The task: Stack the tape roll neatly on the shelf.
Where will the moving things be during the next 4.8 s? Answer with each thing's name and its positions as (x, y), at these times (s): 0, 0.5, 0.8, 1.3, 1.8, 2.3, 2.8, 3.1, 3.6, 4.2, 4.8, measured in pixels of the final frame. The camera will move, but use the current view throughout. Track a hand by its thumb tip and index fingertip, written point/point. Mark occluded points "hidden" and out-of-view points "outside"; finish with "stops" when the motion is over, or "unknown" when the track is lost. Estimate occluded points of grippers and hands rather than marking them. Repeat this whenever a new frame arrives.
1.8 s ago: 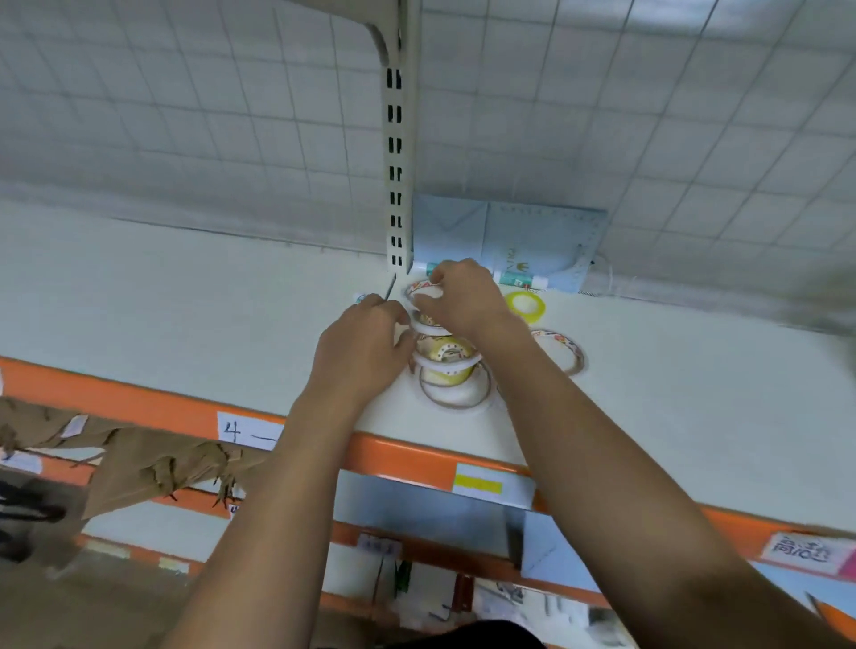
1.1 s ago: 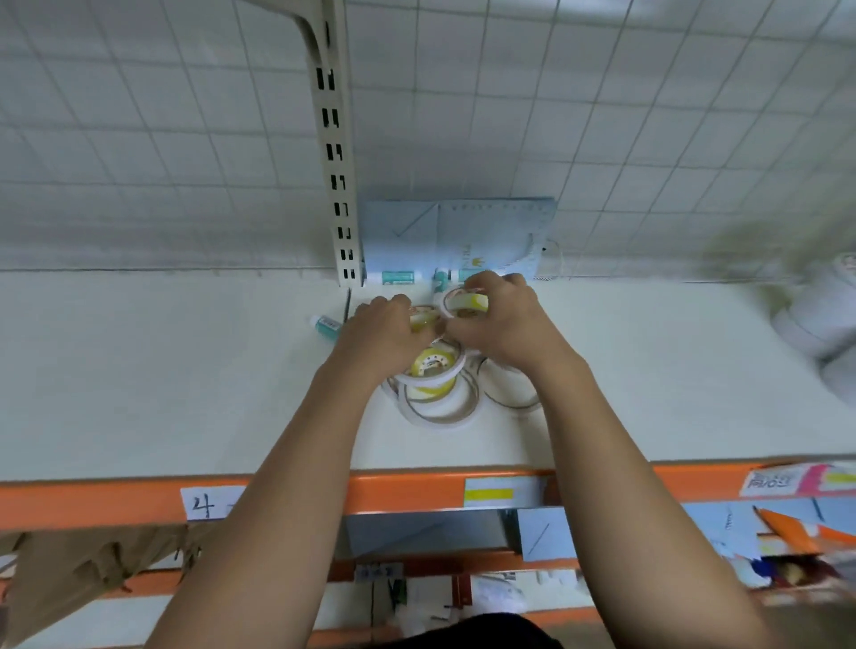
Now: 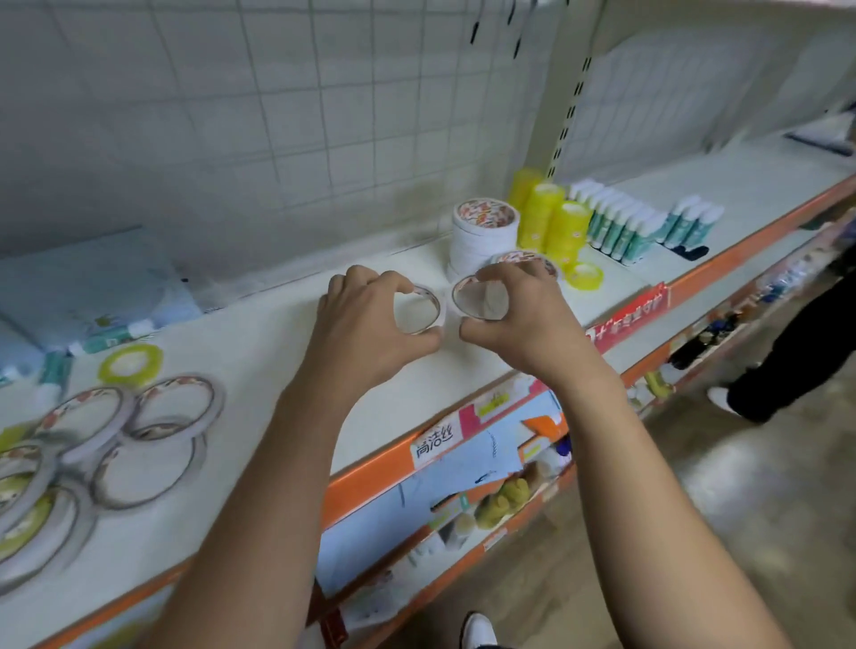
thin white tape roll: (481, 297) (518, 265) (525, 272) (522, 269) (523, 268) (513, 257) (513, 257) hidden hidden hidden hidden
thin white tape roll: (413, 309) (487, 257) (523, 260) (518, 263) (518, 262) (506, 247) stops
thin white tape roll: (83, 422) (83, 422) (83, 422) (83, 422) (83, 422) (83, 422) (83, 422) (83, 422) (83, 422) (85, 418) (121, 414)
thin white tape roll: (174, 408) (174, 408) (174, 408) (174, 408) (174, 408) (174, 408) (174, 408) (174, 408) (174, 408) (169, 400) (206, 400)
left hand: (440, 332)/(414, 288) (520, 273)/(484, 242) (565, 278)/(518, 233) (559, 284)/(506, 266) (556, 288)/(508, 269) (520, 314)/(487, 294) (496, 326)/(461, 309) (448, 330)/(433, 318) (180, 452)/(173, 432) (66, 454)/(42, 426) (134, 437)/(110, 394)
right hand: (460, 327)/(476, 276) (510, 294)/(518, 236) (543, 302)/(545, 257) (542, 305)/(544, 281) (541, 307)/(546, 282) (527, 320)/(533, 291) (535, 315)/(551, 306) (468, 330)/(458, 325) (208, 429)/(203, 416) (112, 442)/(129, 400) (141, 452)/(183, 377)

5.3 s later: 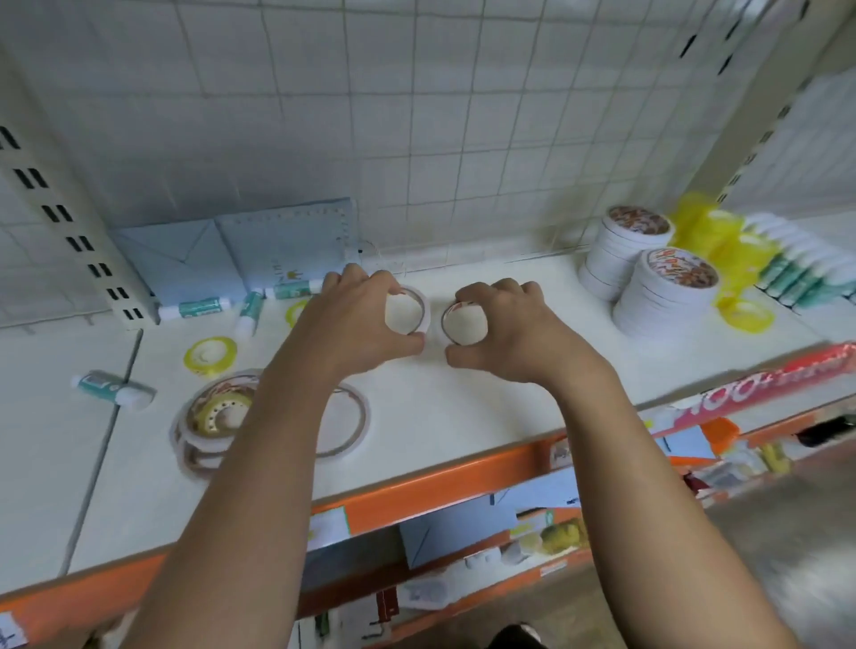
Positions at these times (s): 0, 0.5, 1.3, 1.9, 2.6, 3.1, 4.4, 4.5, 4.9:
thin white tape roll: (403, 312) (593, 260) (685, 259) (686, 258) stops
thin white tape roll: (468, 324) (648, 263) (671, 272) (669, 268) (669, 269) (670, 267) hidden hidden hidden
left hand: (426, 339)/(401, 293) (633, 284)/(593, 248) (738, 290)/(673, 235) (718, 303)/(678, 274) (713, 291)/(662, 277) (676, 315)/(632, 297) (221, 406)/(212, 395) (211, 394)/(205, 390) (226, 359)/(203, 334)
right hand: (444, 352)/(456, 292) (650, 284)/(652, 229) (706, 308)/(698, 271) (700, 307)/(703, 293) (699, 301)/(704, 285) (679, 325)/(693, 307) (281, 383)/(277, 381) (275, 370)/(269, 368) (277, 346)/(274, 334)

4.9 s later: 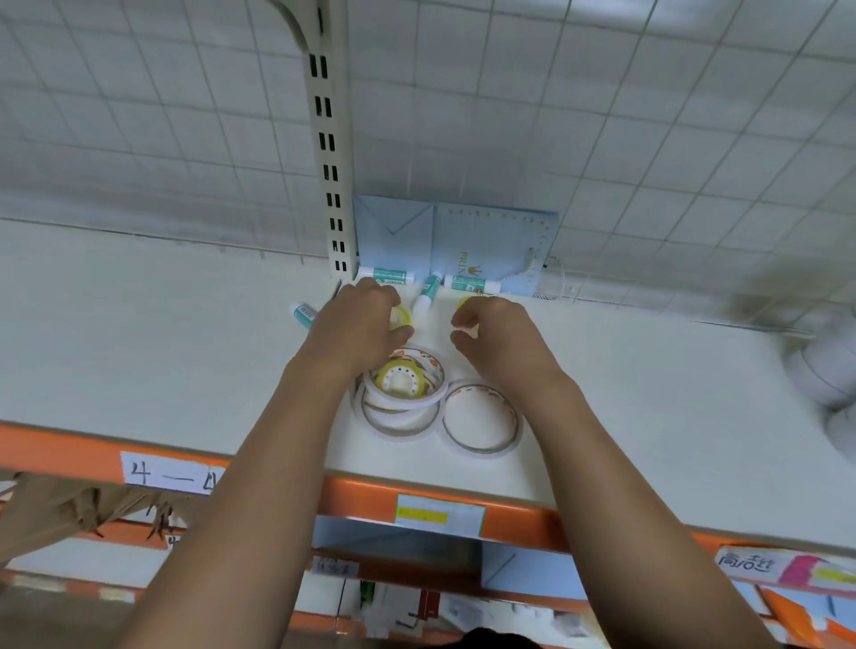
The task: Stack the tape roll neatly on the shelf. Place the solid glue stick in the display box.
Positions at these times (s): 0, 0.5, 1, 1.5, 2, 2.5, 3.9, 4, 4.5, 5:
small yellow tape roll: (396, 317) (410, 315) (592, 384) outside outside outside hidden hidden hidden hidden
small yellow tape roll: (467, 308) (472, 311) (629, 397) outside outside outside hidden hidden hidden hidden
left hand: (411, 329)/(396, 301) (418, 327)/(415, 298) (604, 400)/(595, 357) outside outside outside outside outside (753, 599)/(696, 578) (485, 508)/(462, 481)
right hand: (458, 333)/(455, 321) (454, 323)/(482, 301) (631, 422)/(646, 376) outside outside outside outside outside (785, 589)/(732, 523) (521, 494)/(498, 467)

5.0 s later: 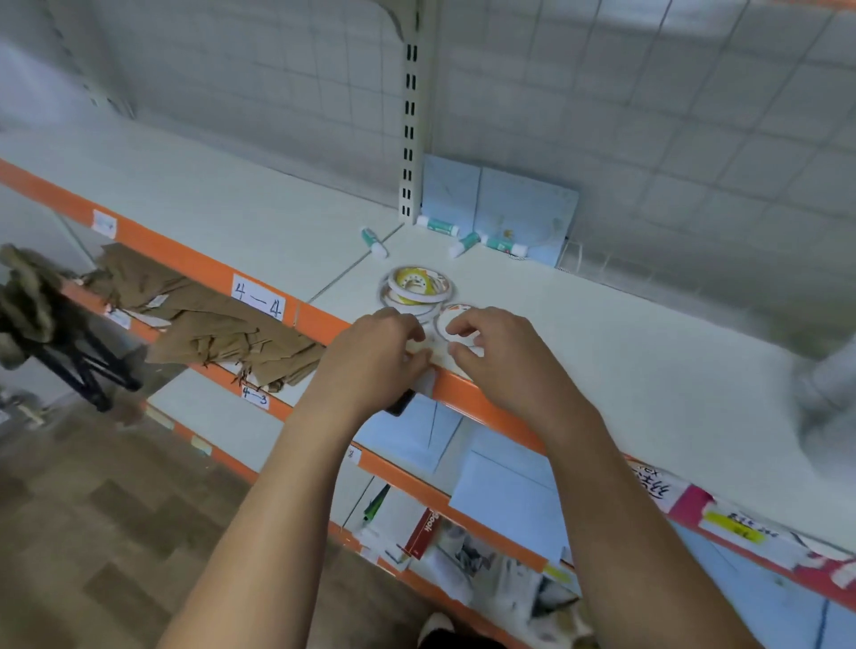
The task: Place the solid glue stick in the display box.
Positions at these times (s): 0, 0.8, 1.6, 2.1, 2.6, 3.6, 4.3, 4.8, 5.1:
green and white glue stick: (374, 242) hidden (416, 242) (571, 332) outside outside outside outside outside
green and white glue stick: (464, 245) (464, 245) (470, 242) (616, 362) outside outside outside outside outside
left hand: (426, 347)/(421, 335) (363, 247)/(392, 237) (416, 242)/(422, 235) (575, 330)/(582, 326) outside outside outside outside outside
right hand: (453, 345)/(446, 330) (429, 250)/(428, 248) (469, 249)/(483, 246) (614, 385)/(630, 369) outside outside outside outside outside

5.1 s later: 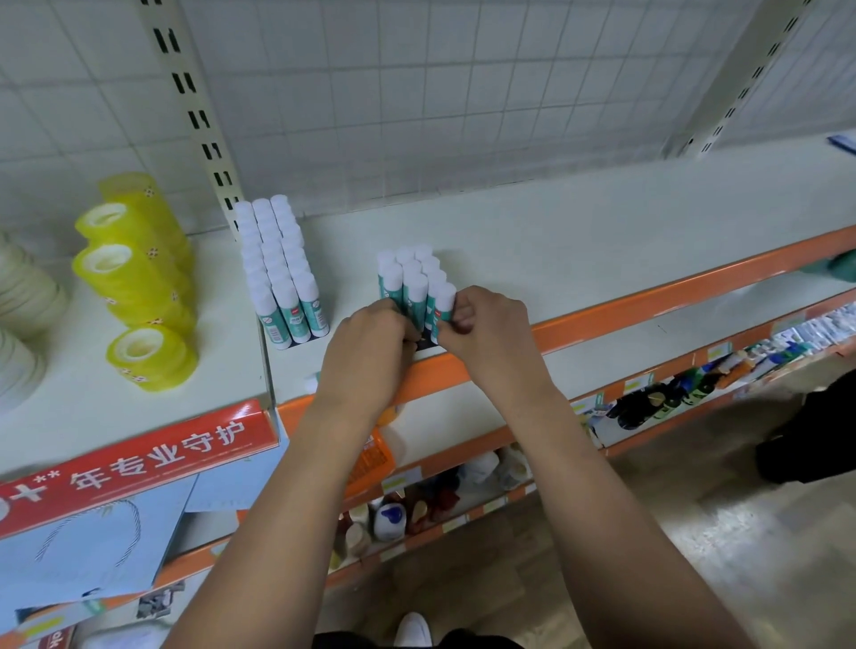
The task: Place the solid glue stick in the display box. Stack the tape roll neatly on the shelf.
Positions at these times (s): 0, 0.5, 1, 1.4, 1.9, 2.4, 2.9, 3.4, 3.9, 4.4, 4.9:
green and white glue stick: (313, 384) (333, 375) (352, 367) (377, 331) (401, 298) (393, 290) (392, 293) hidden hidden hidden hidden
green and white glue stick: (443, 309) (439, 304) (439, 304) (439, 304) (437, 302) (434, 297) (434, 300) (423, 307) stops
left hand: (404, 337)/(415, 331) (368, 357)/(369, 335) (326, 365)/(347, 346) (357, 340)/(366, 328) (398, 315)/(394, 293) (393, 307)/(382, 292) (395, 312)/(375, 305) (190, 430)/(178, 444) outside outside outside
right hand: (444, 326)/(449, 325) (419, 350)/(418, 338) (365, 355)/(369, 339) (413, 336)/(414, 329) (436, 317)/(447, 321) (431, 315)/(444, 318) (434, 320)/(444, 312) (222, 391)/(213, 379) outside outside outside

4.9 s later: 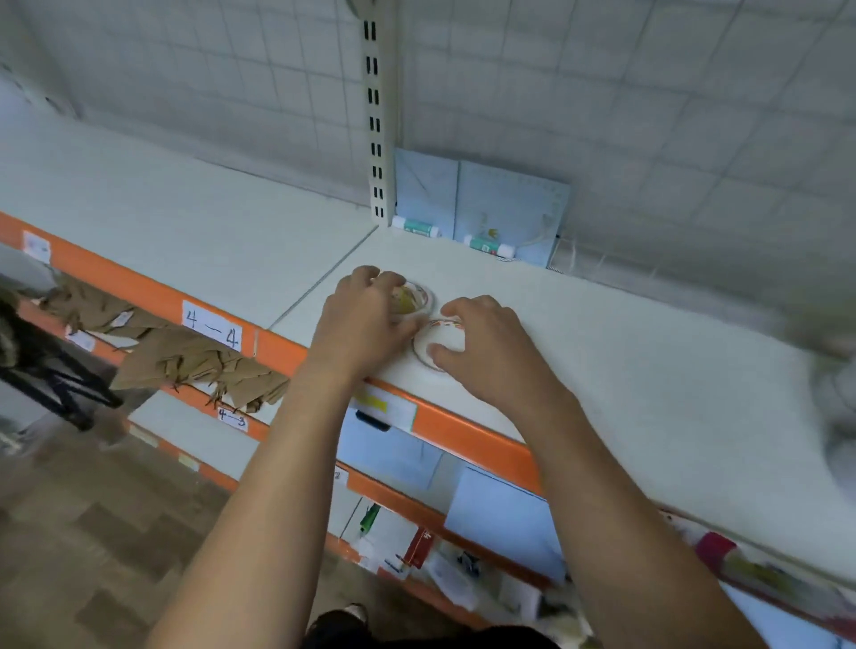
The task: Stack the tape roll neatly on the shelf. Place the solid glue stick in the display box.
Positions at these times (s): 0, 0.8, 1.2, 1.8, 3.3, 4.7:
thin white tape roll: (404, 298) (452, 285) (620, 385) (832, 479) outside outside
thin white tape roll: (441, 344) (496, 348) (693, 451) outside outside outside
left hand: (424, 318)/(401, 281) (465, 320)/(465, 259) (645, 424)/(645, 356) outside/(852, 452) outside outside
right hand: (431, 346)/(445, 316) (450, 358)/(501, 320) (636, 450)/(710, 413) outside outside outside

